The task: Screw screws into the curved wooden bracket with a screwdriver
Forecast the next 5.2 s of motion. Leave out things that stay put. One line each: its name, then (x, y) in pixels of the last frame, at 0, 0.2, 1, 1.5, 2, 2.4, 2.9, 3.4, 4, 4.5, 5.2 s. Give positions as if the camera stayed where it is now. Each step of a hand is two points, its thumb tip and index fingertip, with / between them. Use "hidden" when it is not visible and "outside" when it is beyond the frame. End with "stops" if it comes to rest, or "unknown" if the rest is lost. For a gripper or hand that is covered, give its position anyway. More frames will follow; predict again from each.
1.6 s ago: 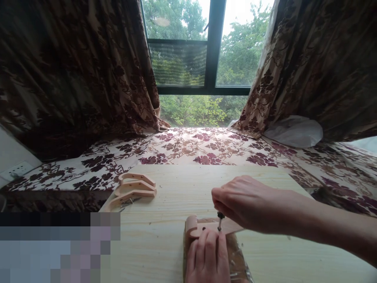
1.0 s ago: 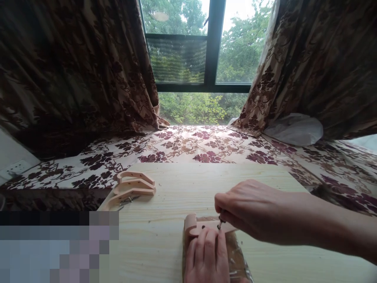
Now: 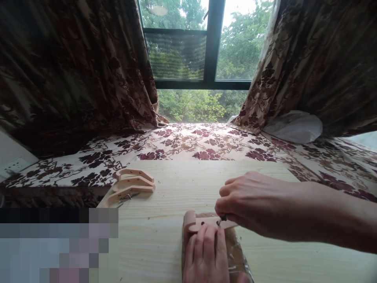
left hand: (238, 266)/(221, 228) (236, 265)/(221, 228) (233, 263)/(221, 228) (231, 265)/(221, 229) (227, 265)/(221, 228) (227, 264)/(221, 228) (228, 267)/(221, 228) (227, 267)/(221, 229) (228, 267)/(222, 229) (229, 268)/(222, 229) (230, 265)/(221, 228)
right hand: (231, 214)/(236, 222) (226, 210)/(236, 218) (223, 206)/(234, 210) (227, 205)/(237, 214) (230, 213)/(239, 220) (231, 205)/(239, 213) (221, 200)/(230, 205) (224, 204)/(236, 214) (221, 203)/(232, 211) (227, 210)/(238, 219) (225, 207)/(239, 216)

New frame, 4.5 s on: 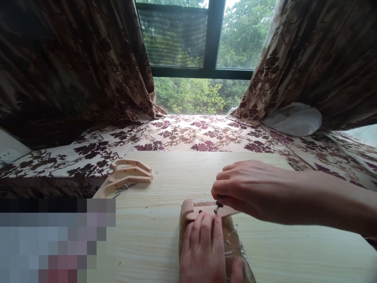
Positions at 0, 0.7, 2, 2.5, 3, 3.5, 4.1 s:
right hand: (225, 199)/(236, 208) (224, 196)/(237, 205) (226, 197)/(239, 206) (225, 195)/(230, 200) (222, 189)/(229, 194) (221, 191)/(228, 196) (222, 192)/(229, 198)

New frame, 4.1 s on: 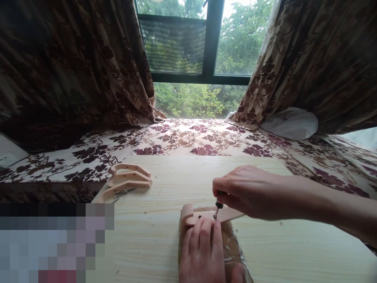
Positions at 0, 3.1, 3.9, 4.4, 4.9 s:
dark-handled screwdriver: (220, 202) (269, 243) hidden hidden (221, 231)
curved wooden bracket: (208, 215) (220, 253) (211, 240) (207, 233) (208, 232)
brown tape-wrapped block: (226, 248) hidden hidden (231, 270) (231, 271)
right hand: (221, 197)/(228, 203) (259, 254)/(249, 239) unknown

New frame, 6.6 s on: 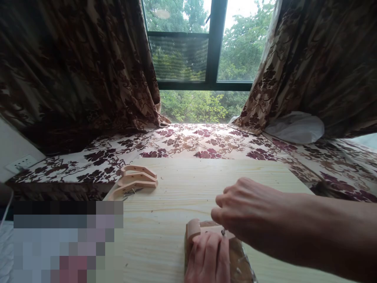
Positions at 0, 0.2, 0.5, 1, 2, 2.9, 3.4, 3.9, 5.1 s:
dark-handled screwdriver: (224, 229) (224, 228) (225, 227) (225, 222) hidden (225, 227) (229, 223) (232, 220) (227, 219)
brown tape-wrapped block: (232, 259) (232, 261) (233, 262) (233, 262) (234, 265) (234, 263) (234, 273) (234, 265) (233, 263)
left hand: (230, 261)/(226, 240) (233, 264)/(226, 240) (241, 282)/(225, 239) (235, 275)/(226, 240) (234, 274)/(226, 242) (234, 275)/(226, 241) (234, 270)/(225, 241) (231, 274)/(226, 239) (231, 273)/(226, 239)
right hand: (231, 222)/(233, 228) (230, 226)/(235, 237) (231, 219)/(241, 226) (226, 215)/(236, 224) (230, 228)/(239, 236) (234, 223)/(237, 231) (237, 247)/(246, 257) (240, 217)/(245, 222) (234, 214)/(244, 224)

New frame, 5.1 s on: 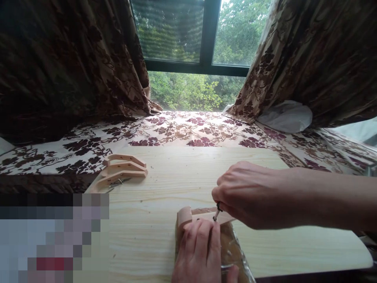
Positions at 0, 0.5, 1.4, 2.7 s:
dark-handled screwdriver: (219, 208) (214, 217) (218, 215) hidden
right hand: (227, 202)/(236, 212) (238, 220)/(243, 230) (236, 211)/(239, 222) unknown

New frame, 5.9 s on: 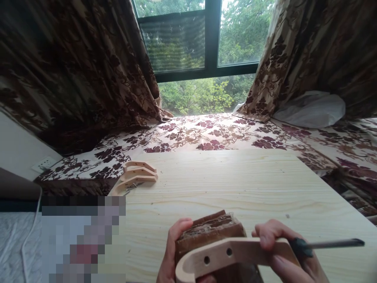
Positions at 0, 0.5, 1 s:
curved wooden bracket: hidden (233, 256) (227, 246)
brown tape-wrapped block: hidden (219, 251) (219, 260)

